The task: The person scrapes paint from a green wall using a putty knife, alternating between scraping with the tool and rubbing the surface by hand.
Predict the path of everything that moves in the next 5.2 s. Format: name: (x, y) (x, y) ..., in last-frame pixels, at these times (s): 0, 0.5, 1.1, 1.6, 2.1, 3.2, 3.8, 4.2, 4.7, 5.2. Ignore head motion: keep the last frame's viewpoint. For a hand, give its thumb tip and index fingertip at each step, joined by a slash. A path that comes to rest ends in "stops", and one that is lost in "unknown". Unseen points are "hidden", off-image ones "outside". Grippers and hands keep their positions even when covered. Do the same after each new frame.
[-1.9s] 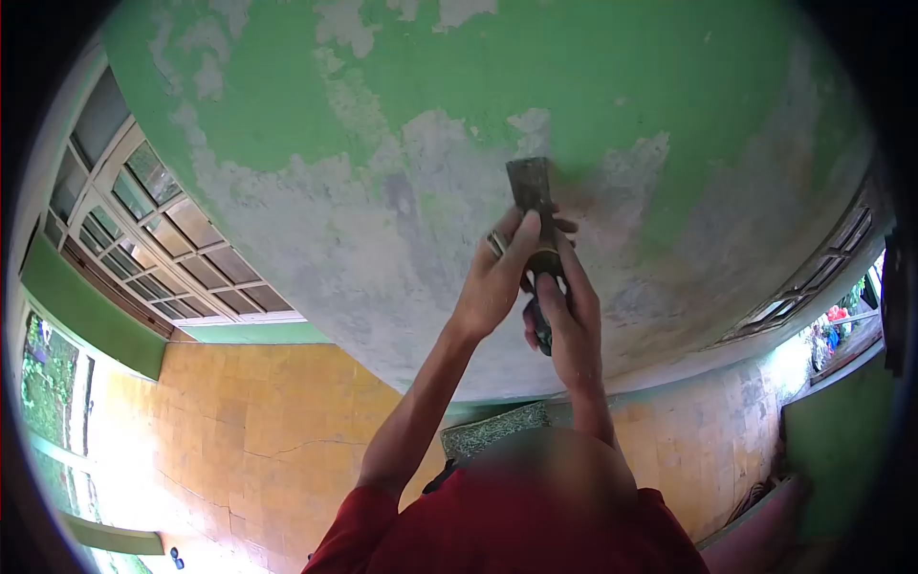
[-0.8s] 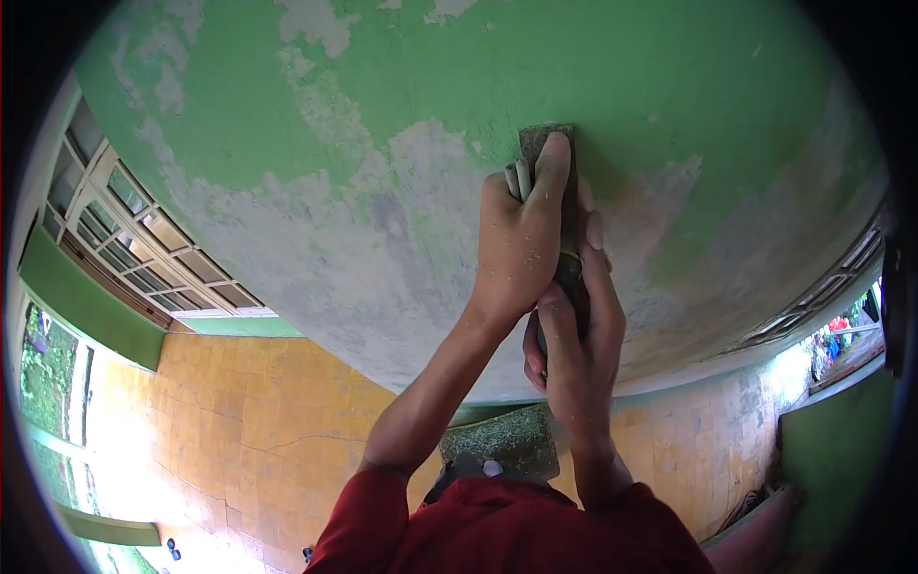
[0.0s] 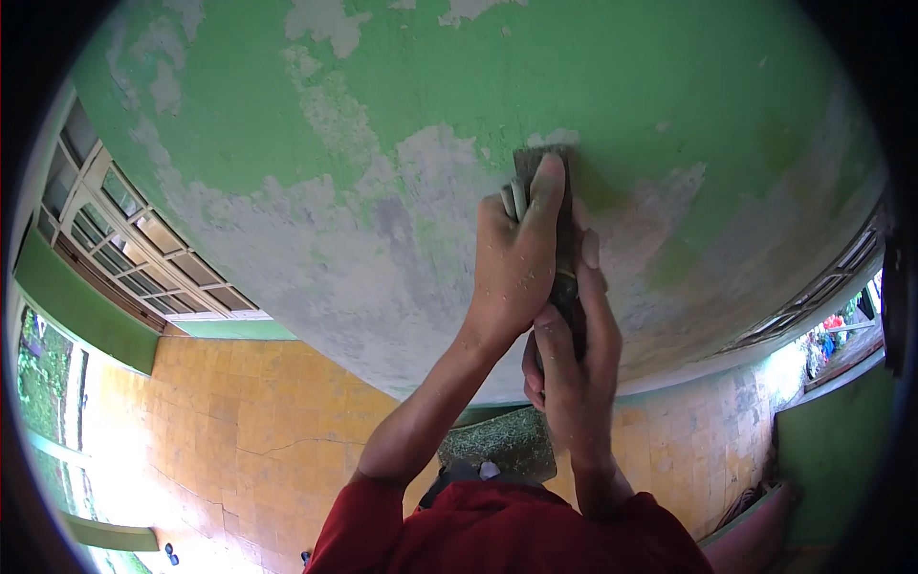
putty knife with dark handle: (564, 258) (553, 247) (529, 283) (513, 264) (557, 246) (576, 272) (571, 255) (581, 198) (571, 238) (570, 204)
left hand: (553, 166)/(570, 216) (534, 151)/(554, 206) (510, 186)/(530, 235) (493, 174)/(508, 220) (544, 154)/(561, 207) (573, 163)/(587, 221) (556, 143)/(571, 192) (561, 81)/(583, 139) (544, 123)/(568, 173) (552, 81)/(571, 134)
right hand: (539, 316)/(555, 253) (529, 310)/(544, 248) (511, 319)/(522, 263) (493, 316)/(508, 254) (526, 310)/(551, 238) (557, 310)/(585, 240) (550, 304)/(577, 229) (552, 256)/(571, 178) (546, 290)/(567, 211) (540, 254)/(569, 171)

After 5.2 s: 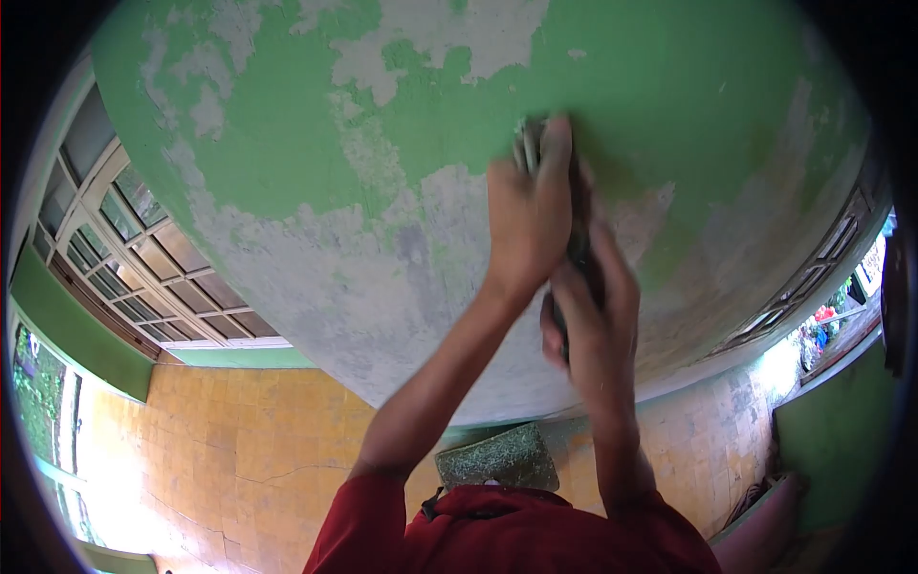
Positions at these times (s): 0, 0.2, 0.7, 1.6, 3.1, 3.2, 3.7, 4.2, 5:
putty knife with dark handle: (575, 224) (564, 257) (562, 262) (559, 267) (561, 182) (548, 226) hidden hidden (545, 272)
left hand: (559, 122)/(573, 166) (547, 163)/(569, 200) (549, 174)/(566, 216) (542, 171)/(561, 207) (535, 87)/(559, 139) (534, 138)/(555, 175) (390, 530)/(385, 523) (430, 438)/(428, 440) (530, 196)/(561, 231)
right hand: (555, 265)/(572, 196) (555, 293)/(572, 224) (552, 298)/(563, 238) (544, 310)/(559, 245) (539, 235)/(555, 163) (529, 272)/(547, 206) (569, 514)/(575, 524) (531, 437)/(532, 430) (540, 312)/(552, 234)

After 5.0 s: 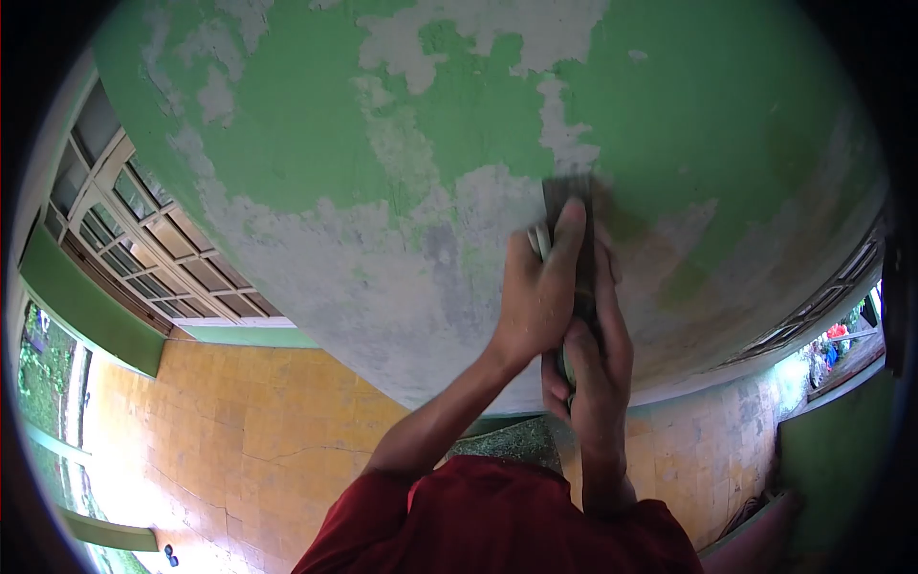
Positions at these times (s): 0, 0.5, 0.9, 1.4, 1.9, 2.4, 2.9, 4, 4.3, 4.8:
putty knife with dark handle: (582, 287) (597, 268) (583, 287) (577, 288) (573, 266) (576, 213) (575, 226) (561, 224) (549, 276) (550, 293)
left hand: (573, 205)/(601, 244) (586, 178)/(613, 221) (571, 197)/(599, 242) (567, 199)/(597, 241) (563, 183)/(593, 238) (566, 135)/(593, 177) (558, 119)/(590, 155) (537, 106)/(578, 152) (541, 183)/(565, 237) (547, 193)/(575, 245)
right hand: (574, 329)/(592, 246) (590, 311)/(608, 222) (574, 319)/(593, 237) (567, 321)/(587, 239) (562, 315)/(582, 229) (562, 274)/(585, 181) (564, 266)/(585, 177) (548, 253)/(575, 159) (536, 319)/(556, 240) (536, 324)/(561, 245)

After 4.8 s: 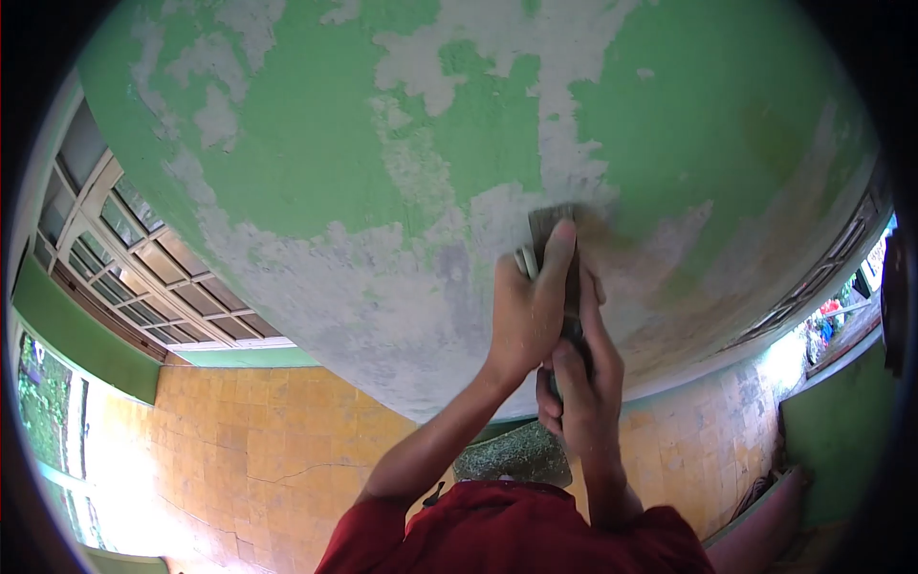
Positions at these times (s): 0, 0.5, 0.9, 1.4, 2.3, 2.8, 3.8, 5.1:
putty knife with dark handle: (569, 307) (589, 288) (588, 288) (582, 296) (549, 264) (542, 229) (536, 246) (557, 228)
left hand: (564, 210)/(591, 259) (579, 189)/(608, 244) (584, 189)/(611, 241) (574, 190)/(600, 237) (544, 161)/(571, 201) (529, 116)/(561, 141) (524, 132)/(555, 164) (540, 108)/(571, 153)
right hand: (558, 339)/(575, 259) (576, 334)/(594, 256) (583, 326)/(593, 249) (574, 329)/(589, 244) (539, 305)/(559, 221) (530, 272)/(549, 184) (525, 278)/(544, 187) (555, 280)/(567, 177)

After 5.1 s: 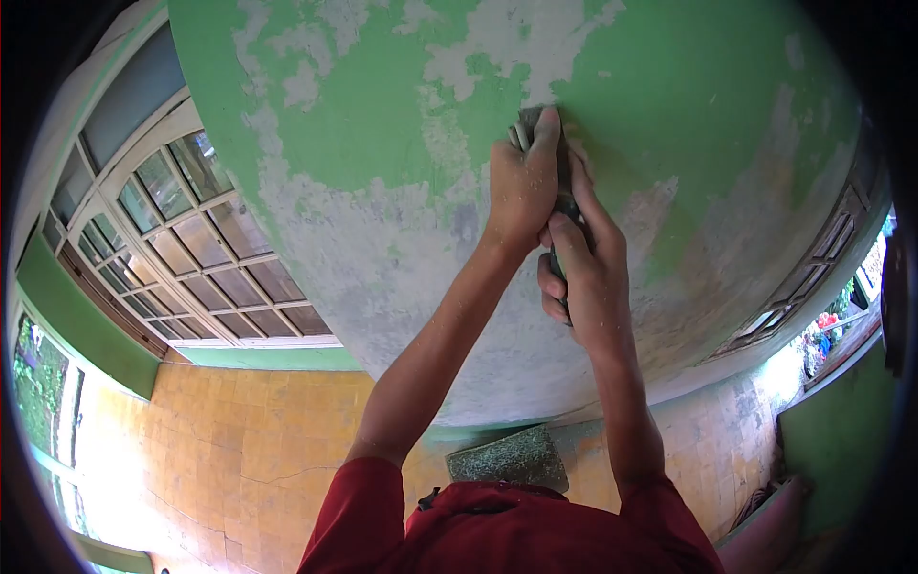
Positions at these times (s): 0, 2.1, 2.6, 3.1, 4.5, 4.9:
putty knife with dark handle: (561, 195) (600, 552) (596, 550) (553, 276) (564, 235) (569, 233)
left hand: (549, 109)/(571, 144) (431, 485)/(426, 480) (408, 481)/(404, 482) (493, 305)/(509, 314) (552, 165)/(580, 206) (558, 165)/(586, 206)
right hand: (561, 226)/(568, 158) (593, 536)/(598, 525) (562, 506)/(564, 497) (550, 309)/(560, 253) (564, 269)/(569, 213) (566, 267)/(577, 212)

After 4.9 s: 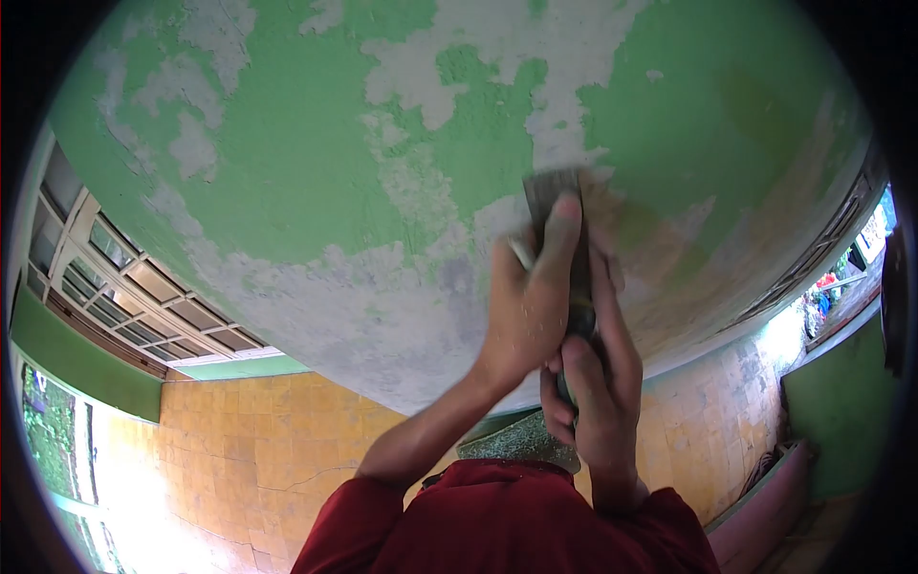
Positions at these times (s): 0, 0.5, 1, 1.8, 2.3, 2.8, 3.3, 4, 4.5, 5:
putty knife with dark handle: (577, 294) (577, 296) (579, 291) (575, 249) (561, 281) (573, 270) (573, 281) (583, 269) stops
left hand: (563, 201)/(599, 255) (564, 200)/(602, 251) (563, 195)/(601, 246) (556, 152)/(591, 202) (547, 177)/(587, 241) (559, 152)/(593, 194) (564, 180)/(596, 214) (568, 176)/(603, 222) (563, 174)/(597, 216) (554, 183)/(585, 223)
right hand: (573, 345)/(585, 256) (572, 344)/(583, 256) (568, 337)/(586, 250) (563, 314)/(584, 218) (559, 330)/(574, 243) (565, 313)/(583, 219) (569, 327)/(583, 235) (576, 319)/(593, 221) (569, 315)/(589, 215) (560, 321)/(580, 220)

